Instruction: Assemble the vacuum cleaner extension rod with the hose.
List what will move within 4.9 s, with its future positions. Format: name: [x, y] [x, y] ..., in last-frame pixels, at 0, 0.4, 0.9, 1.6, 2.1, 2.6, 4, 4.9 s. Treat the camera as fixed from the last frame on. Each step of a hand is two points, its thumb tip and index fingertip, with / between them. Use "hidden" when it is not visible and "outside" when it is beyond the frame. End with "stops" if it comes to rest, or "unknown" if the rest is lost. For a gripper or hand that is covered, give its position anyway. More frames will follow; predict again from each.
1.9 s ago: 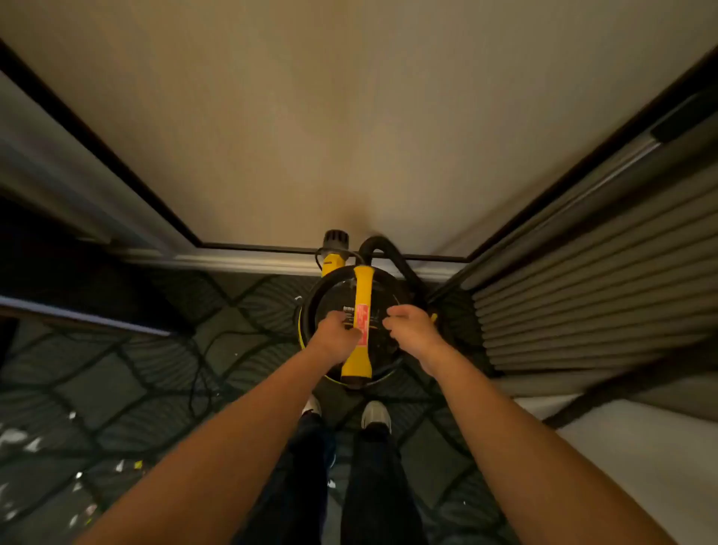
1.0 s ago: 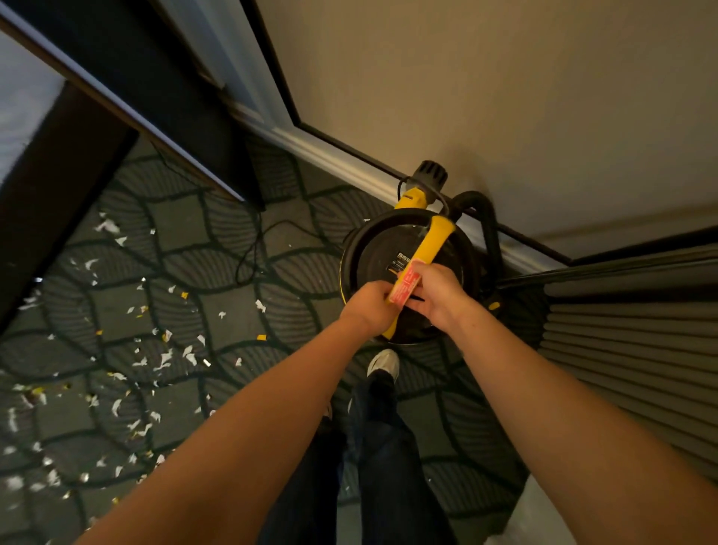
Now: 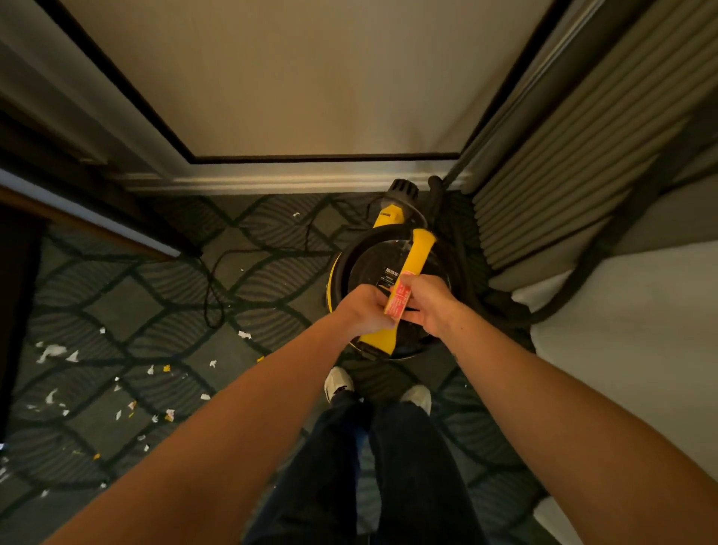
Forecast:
black and yellow vacuum canister: [393, 288] [423, 341] [458, 386] [502, 417] [495, 414] stops
metal vacuum wand with floor head and hose: [522, 92] [522, 92] [522, 92] [522, 92] [522, 92] [522, 92] [541, 88] [610, 214]
left hand: [393, 325]/[391, 325] [442, 391]/[440, 376] [479, 446]/[482, 436] [511, 485]/[531, 460] [536, 446]/[528, 414] [556, 290]/[541, 264] [557, 70]/[564, 44] [652, 206]/[672, 185]
right hand: [401, 280]/[394, 284] [439, 335]/[429, 338] [479, 390]/[470, 394] [529, 434]/[516, 437] [572, 425]/[559, 407] [632, 300]/[619, 282] outside/[605, 6] [693, 166]/[705, 167]

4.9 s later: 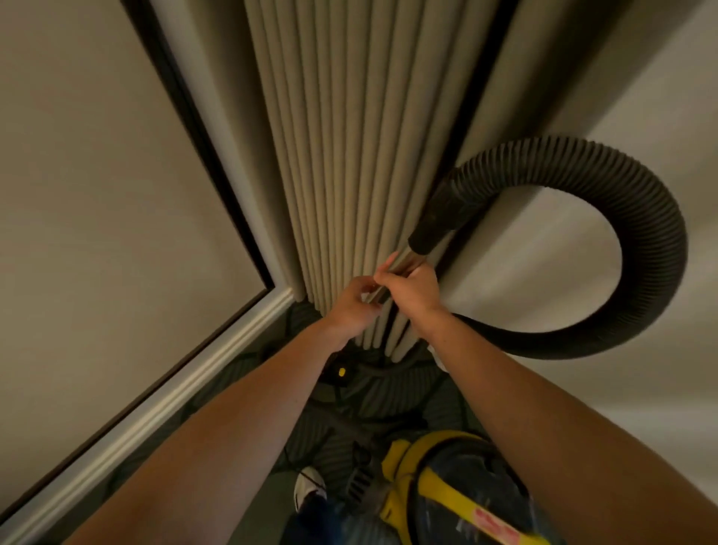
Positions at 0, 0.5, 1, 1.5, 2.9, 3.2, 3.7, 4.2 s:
metal vacuum wand with floor head and hose: [379, 294] [519, 392] [639, 503] outside outside outside outside outside
left hand: [381, 308]/[381, 282] [564, 417]/[563, 383] outside outside outside outside outside outside
right hand: [376, 273]/[385, 262] [560, 387]/[571, 372] outside outside outside outside outside outside

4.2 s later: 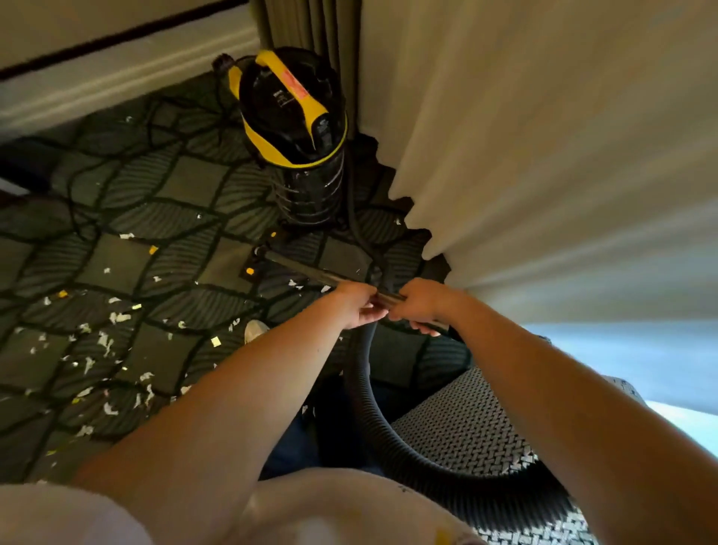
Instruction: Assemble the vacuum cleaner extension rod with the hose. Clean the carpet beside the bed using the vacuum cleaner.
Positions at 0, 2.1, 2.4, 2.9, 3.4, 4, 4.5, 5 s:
metal vacuum wand with floor head and hose: [342, 282] [271, 182] [284, 181] [290, 182] [288, 181] [280, 187] [232, 211] [159, 183]
left hand: [378, 296]/[384, 296] [294, 188]/[286, 199] [309, 187]/[301, 198] [317, 189]/[311, 199] [319, 190]/[316, 199] [304, 195]/[303, 202] [257, 222]/[257, 233] [193, 199]/[195, 212]
right hand: [392, 318]/[404, 323] [316, 118]/[318, 135] [306, 92]/[321, 125] [304, 101]/[316, 133] [307, 106]/[314, 137] [294, 181]/[295, 199] [248, 238]/[248, 250] [174, 218]/[170, 228]

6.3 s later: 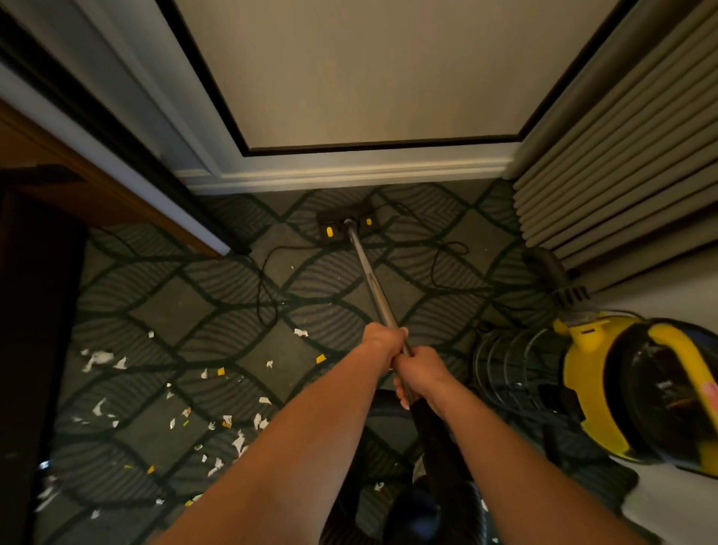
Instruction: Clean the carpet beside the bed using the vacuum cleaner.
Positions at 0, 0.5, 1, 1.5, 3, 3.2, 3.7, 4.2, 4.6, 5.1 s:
metal vacuum wand with floor head and hose: [384, 309] [403, 359] [439, 514] [436, 533] outside outside outside outside outside outside
left hand: [406, 330]/[393, 334] [433, 397]/[416, 392] outside/[448, 544] outside/[439, 542] outside outside outside outside outside [656, 544]/[611, 529]
right hand: [395, 360]/[388, 369] [423, 445]/[416, 455] outside outside outside outside outside outside outside outside

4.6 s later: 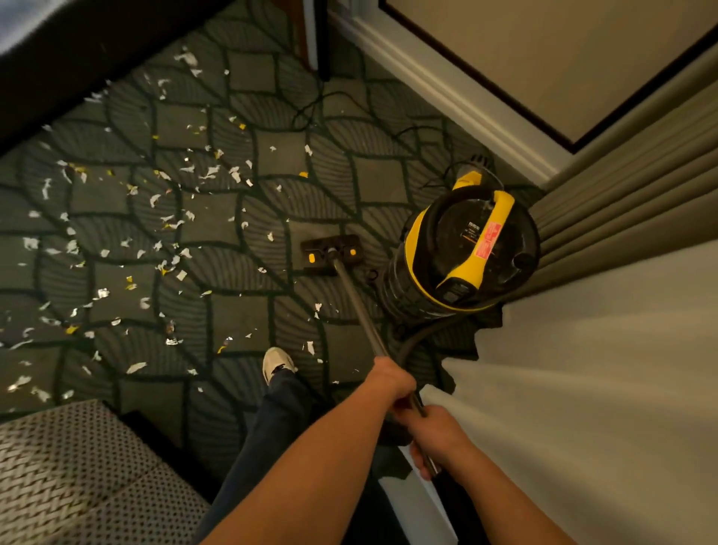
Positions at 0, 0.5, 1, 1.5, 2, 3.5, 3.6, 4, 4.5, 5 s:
metal vacuum wand with floor head and hose: [376, 340] [339, 224] [310, 156] [310, 171] [329, 212] [320, 237] [304, 227] [249, 186] [234, 163] [236, 179]
left hand: [416, 388]/[395, 374] [371, 259]/[358, 256] [332, 184]/[327, 182] [332, 200]/[325, 201] [353, 235]/[346, 241] [360, 266]/[331, 276] [344, 247]/[318, 260] [285, 200]/[270, 218] [263, 180]/[259, 194] [262, 197]/[262, 205]
right hand: [400, 408]/[399, 436] [351, 273]/[357, 294] [318, 184]/[324, 208] [320, 206]/[325, 225] [342, 249]/[346, 265] [352, 306]/[349, 307] [338, 287]/[337, 288] [269, 226]/[278, 234] [249, 196]/[257, 204] [255, 211]/[255, 232]

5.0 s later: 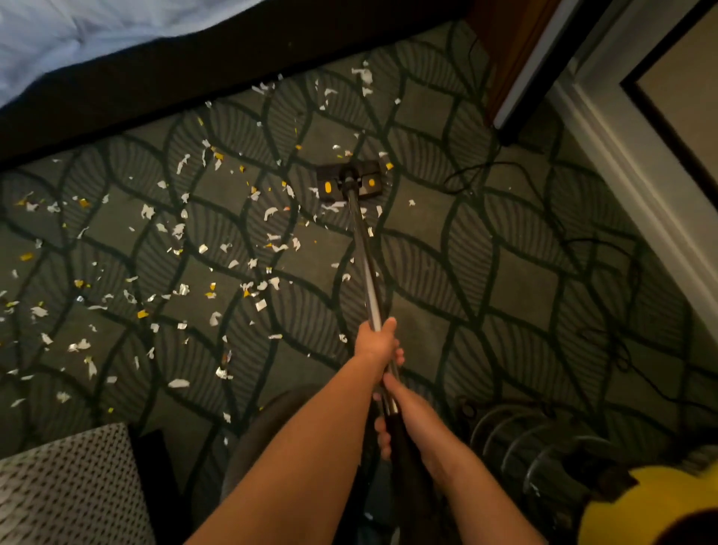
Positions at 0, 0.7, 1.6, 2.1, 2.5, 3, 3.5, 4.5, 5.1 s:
metal vacuum wand with floor head and hose: [372, 294] [383, 355] [392, 382] [398, 390] [400, 368] [383, 242] [374, 104] [410, 53] [406, 47]
left hand: [393, 322]/[387, 327] [404, 376]/[393, 376] [414, 432]/[401, 424] [420, 422]/[411, 424] [420, 391]/[413, 394] [400, 271]/[397, 280] [391, 153]/[390, 158] [422, 89]/[413, 100] [422, 80]/[415, 84]
right hand: [383, 373]/[371, 399] [399, 447]/[386, 476] [427, 504]/[451, 483] [427, 489]/outside [430, 474]/[407, 521] [398, 325]/[381, 359] [380, 150]/[370, 188] [420, 78]/[414, 111] [414, 84]/[418, 80]

